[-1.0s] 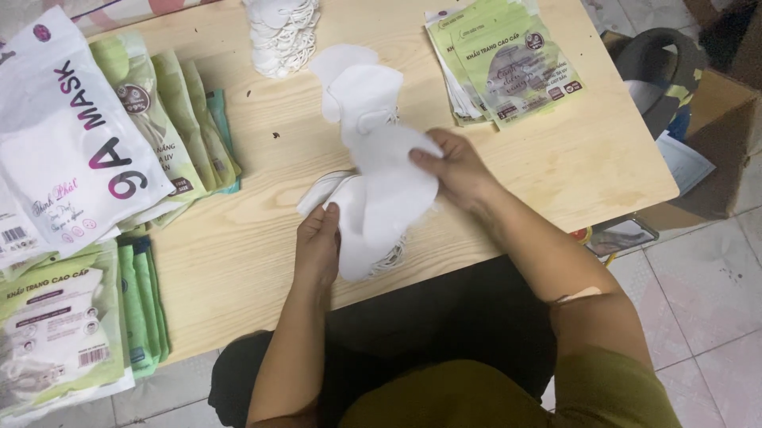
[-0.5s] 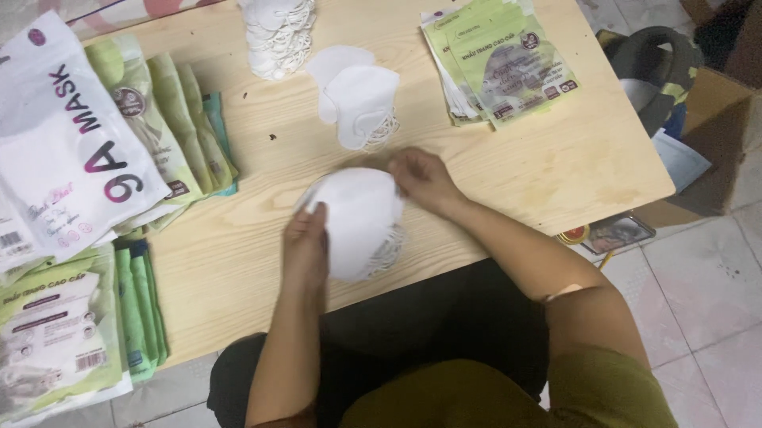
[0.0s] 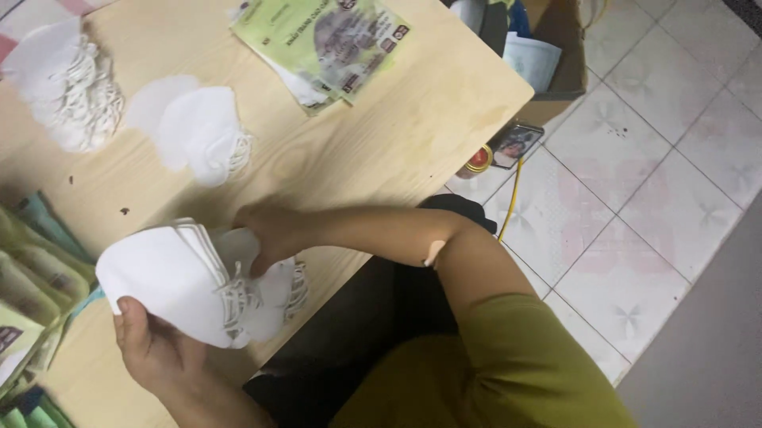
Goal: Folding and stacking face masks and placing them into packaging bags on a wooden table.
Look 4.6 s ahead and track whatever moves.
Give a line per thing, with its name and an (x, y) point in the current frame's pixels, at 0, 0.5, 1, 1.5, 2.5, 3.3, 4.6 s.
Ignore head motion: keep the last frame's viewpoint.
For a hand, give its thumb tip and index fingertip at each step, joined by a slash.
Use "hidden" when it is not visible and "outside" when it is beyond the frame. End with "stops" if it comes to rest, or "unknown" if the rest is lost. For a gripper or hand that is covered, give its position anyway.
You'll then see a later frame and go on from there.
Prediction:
stack of white face masks: (173, 283) (166, 288) (230, 272) (276, 268) (269, 267) (272, 266) (274, 261)
small bunch of white face masks: (269, 289) (260, 296) (215, 139) (223, 142) stops
white face mask: hidden hidden hidden (246, 166) (274, 255) (275, 258) hidden
left hand: (126, 305)/(125, 272) (118, 313)/(113, 282) (184, 279)/(183, 268) (234, 262)/(241, 250) (219, 261)/(240, 249) (230, 260)/(242, 244) (239, 260)/(235, 243)
right hand: (256, 279)/(234, 234) (220, 258)/(187, 202) (231, 143)/(234, 70) (267, 140)/(271, 131) (260, 222)/(248, 210) (256, 225)/(250, 218) (252, 131)/(245, 120)

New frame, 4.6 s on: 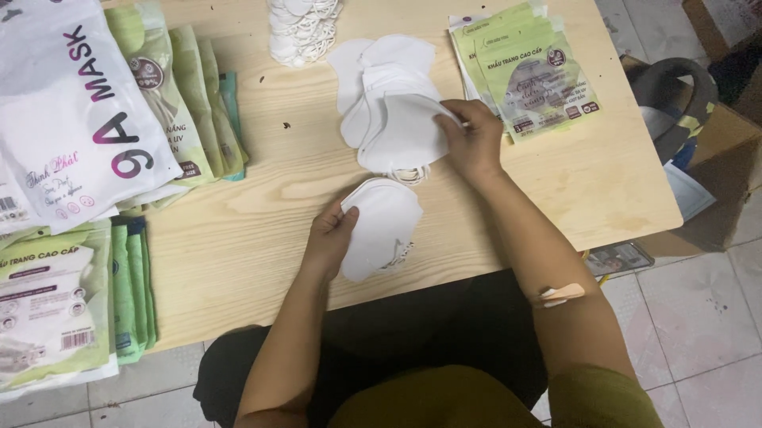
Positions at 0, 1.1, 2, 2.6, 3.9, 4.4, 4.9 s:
stack of white face masks: (381, 226) (377, 218) (379, 219) (382, 219) (325, 205) (354, 207) (372, 168)
white face mask: (405, 134) (381, 215) hidden hidden hidden hidden hidden
white face mask: hidden (406, 130) (428, 111) (389, 212) hidden hidden hidden
left hand: (357, 209)/(360, 193) (349, 198)/(355, 186) (352, 200)/(355, 188) (353, 194)/(359, 181) (266, 201)/(299, 189) (332, 202)/(332, 196) (326, 182)/(295, 157)
right hand: (436, 116)/(440, 104) (426, 134)/(439, 100) (460, 102)/(473, 87) (400, 185)/(402, 166) (372, 212)/(367, 212) (383, 189)/(381, 145) (388, 175)/(393, 149)

